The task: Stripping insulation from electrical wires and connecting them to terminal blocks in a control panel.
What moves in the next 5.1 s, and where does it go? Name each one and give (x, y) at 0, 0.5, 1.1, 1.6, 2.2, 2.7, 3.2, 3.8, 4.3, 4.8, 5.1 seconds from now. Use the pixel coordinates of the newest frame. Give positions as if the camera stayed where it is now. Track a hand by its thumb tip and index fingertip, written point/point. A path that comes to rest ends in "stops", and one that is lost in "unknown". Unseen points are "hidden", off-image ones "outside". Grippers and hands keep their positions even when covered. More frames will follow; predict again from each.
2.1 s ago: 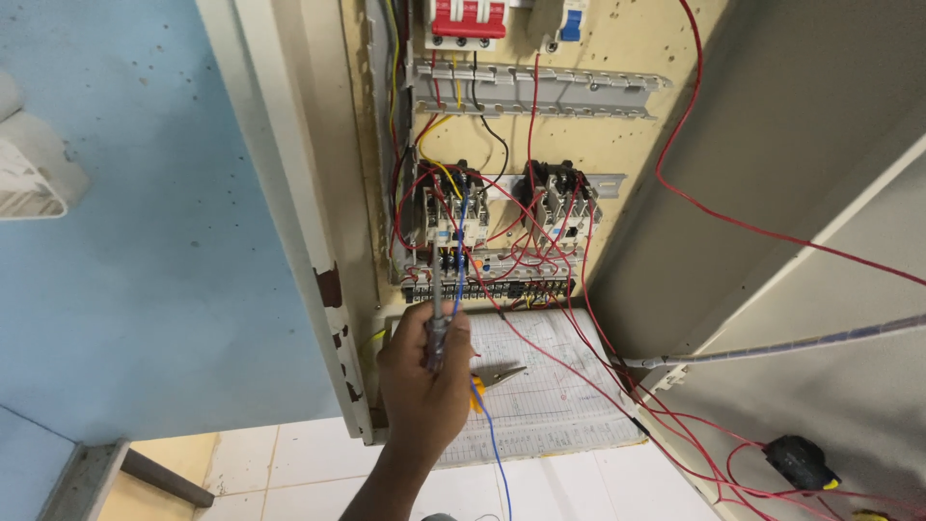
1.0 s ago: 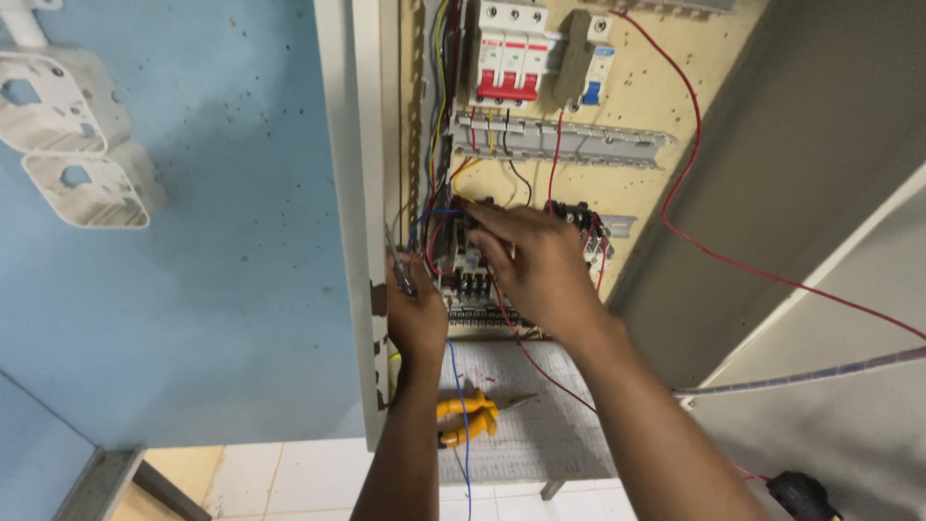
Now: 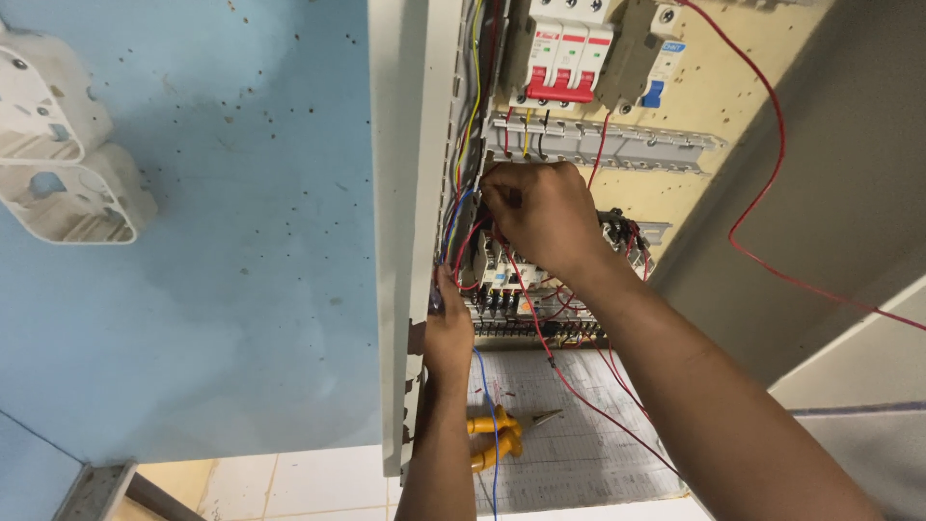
clear-handled tester screwdriver: (435, 298) (417, 328) (413, 320) (413, 313) (416, 317) (416, 313) (415, 314) (416, 316) (413, 317) (419, 331) (420, 317)
blue wire: (446, 246) (443, 299) (454, 350) (465, 363) (507, 345) (516, 322) (513, 326) (508, 325) (516, 340) stops
left hand: (443, 274)/(455, 282) (443, 320)/(434, 320) (449, 308)/(450, 323) (453, 309)/(455, 325) (449, 310)/(454, 322) (449, 310)/(453, 324) (450, 312)/(454, 322) (452, 313)/(464, 330) (452, 314)/(455, 330) (458, 322)/(459, 342) (452, 317)/(453, 319)
right hand: (488, 198)/(480, 195) (491, 196)/(485, 200) (475, 402)/(465, 388) (487, 387)/(479, 374) (506, 346)/(499, 344) (526, 332)/(518, 325) (521, 325)/(512, 329) (516, 317)/(508, 330) (516, 346)/(511, 346) (512, 332)/(509, 343) (515, 333)/(511, 344)

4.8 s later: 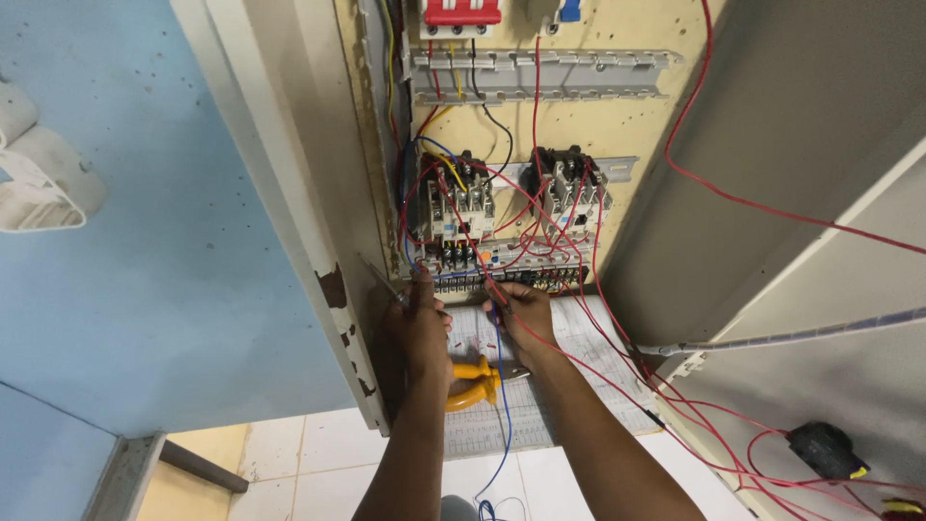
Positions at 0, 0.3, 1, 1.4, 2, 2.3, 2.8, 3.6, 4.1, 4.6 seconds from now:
clear-handled tester screwdriver: (388, 287) (391, 274) (406, 269) (402, 268) (408, 273) (410, 288) (408, 286) (400, 269) (382, 274) (381, 273)
left hand: (426, 275)/(430, 295) (423, 272)/(424, 274) (422, 266)/(421, 264) (417, 265)/(418, 264) (418, 273)/(419, 275) (431, 280)/(429, 286) (443, 291)/(440, 281) (421, 263)/(417, 256) (426, 264)/(417, 261) (430, 264)/(419, 264)

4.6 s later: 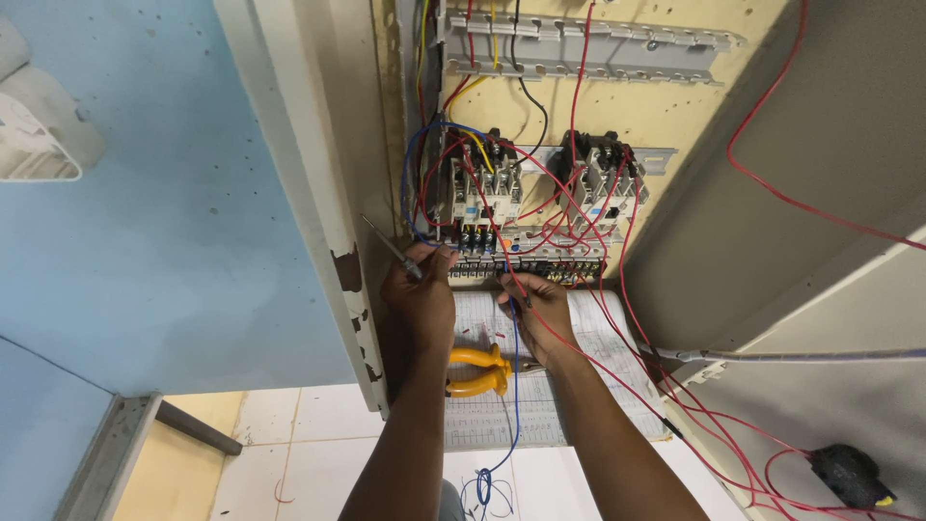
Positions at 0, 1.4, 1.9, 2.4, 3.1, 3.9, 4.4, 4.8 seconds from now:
clear-handled tester screwdriver: (396, 252) (445, 285) (429, 198) (417, 170) (462, 137) (462, 255) (462, 307) (423, 289)
left hand: (449, 246)/(437, 245) (457, 302)/(447, 285) (424, 207)/(419, 180) (448, 213)/(429, 150) (466, 178)/(458, 109) (463, 442)/(460, 398) (441, 334)/(449, 328) (490, 403)/(500, 351)

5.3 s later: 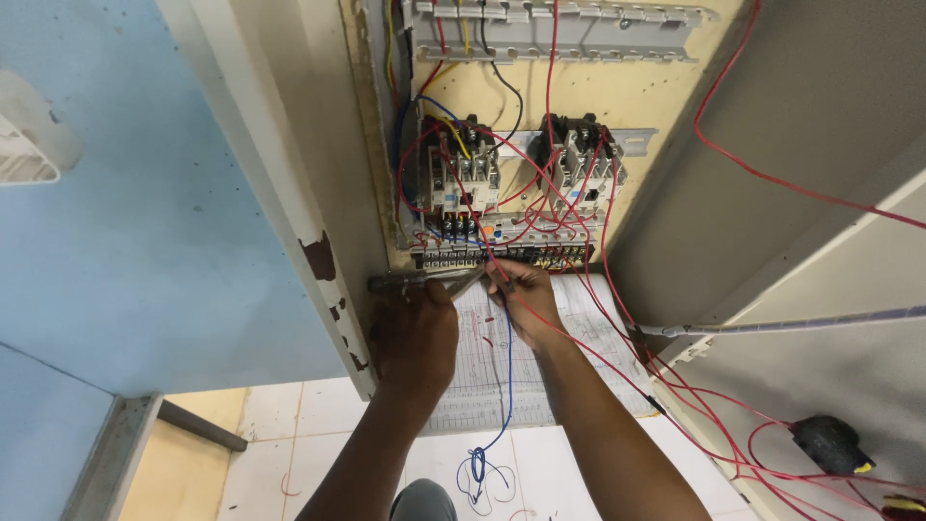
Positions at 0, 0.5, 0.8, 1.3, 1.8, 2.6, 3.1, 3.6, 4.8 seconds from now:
yellow-handled needle-nose pliers: (446, 295) (453, 288) (456, 296) (457, 296) (461, 297) (454, 303) (458, 306) (455, 307) (472, 347)
blue wire: (489, 263) (493, 258) (488, 260) (472, 273) (465, 279) (457, 277) (453, 277) (453, 268) (410, 280)
left hand: (434, 317)/(427, 300) (438, 320)/(436, 300) (442, 323)/(437, 298) (445, 325)/(441, 290) (447, 324)/(456, 286) (430, 327)/(446, 288) (438, 335)/(449, 308) (435, 330)/(444, 304) (460, 386)/(451, 347)
right hand: (486, 265)/(482, 262) (489, 268)/(484, 266) (487, 274)/(482, 276) (482, 285)/(477, 286) (478, 291)/(477, 301) (474, 297)/(477, 308) (473, 299)/(481, 311) (471, 296)/(466, 305) (473, 310)/(474, 313)

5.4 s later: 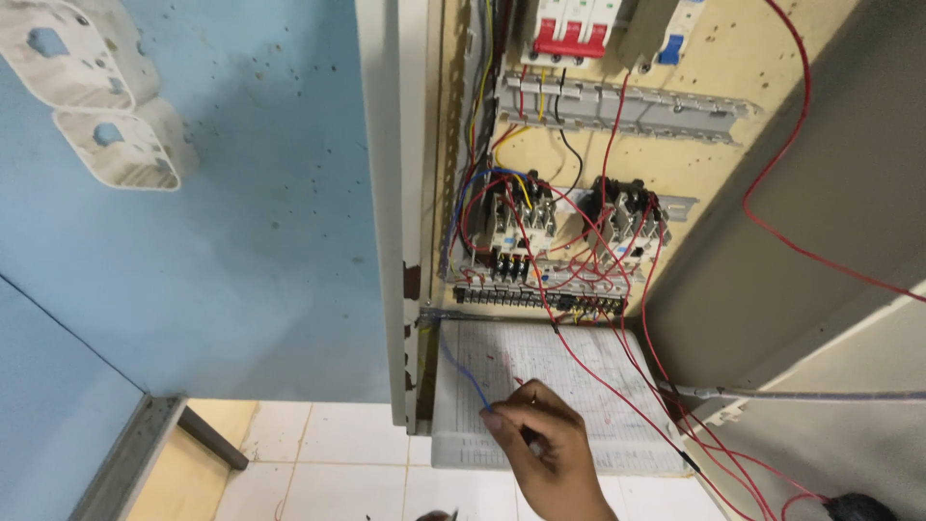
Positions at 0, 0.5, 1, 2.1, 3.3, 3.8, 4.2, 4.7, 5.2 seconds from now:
yellow-handled needle-nose pliers: (453, 514) (446, 479) (438, 433) (542, 314) (449, 399) (425, 416) (420, 410) (424, 419) (422, 428)
blue wire: (440, 318) (461, 300) (493, 273) (468, 268) (463, 301) (462, 309) (470, 303) (452, 285) (442, 300)

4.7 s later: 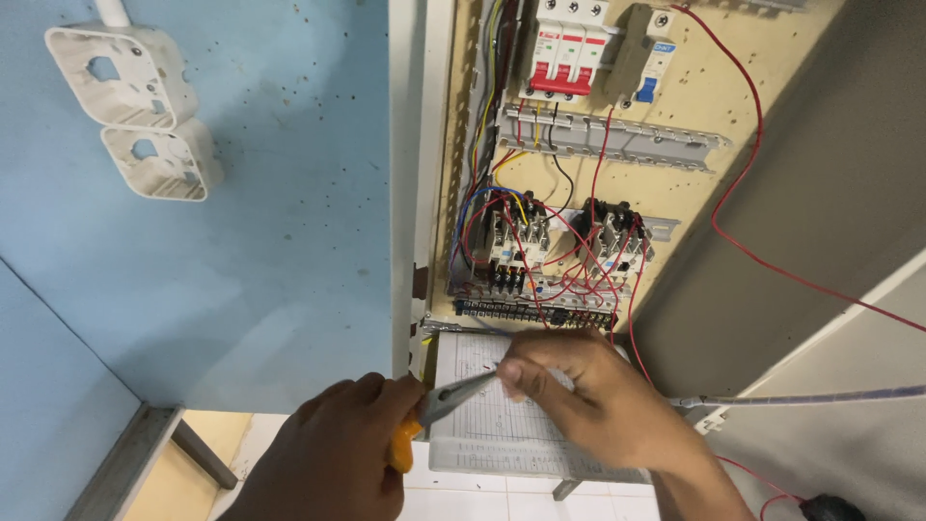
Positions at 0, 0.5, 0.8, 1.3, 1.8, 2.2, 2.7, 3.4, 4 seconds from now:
yellow-handled needle-nose pliers: (425, 411) (429, 402) (321, 361) (430, 366) (446, 355) (446, 356) (449, 360) (445, 382) (453, 408)
blue wire: (457, 282) (448, 296) (473, 282) (467, 255) (462, 241) (473, 246) (483, 249) (468, 263) (463, 266)
left hand: (383, 483)/(415, 408) (372, 370)/(382, 382) (290, 415)/(295, 367) (383, 425)/(425, 327) (401, 400)/(443, 320) (400, 390)/(441, 333) (400, 405)/(446, 332) (423, 427)/(437, 374) (432, 453)/(451, 409)
right hand: (507, 367)/(520, 402) (469, 400)/(567, 382) (561, 311)/(655, 340) (523, 325)/(515, 341) (528, 332)/(523, 317) (525, 333)/(520, 332) (533, 339)/(528, 336) (513, 363)/(536, 380) (584, 315)/(541, 326)

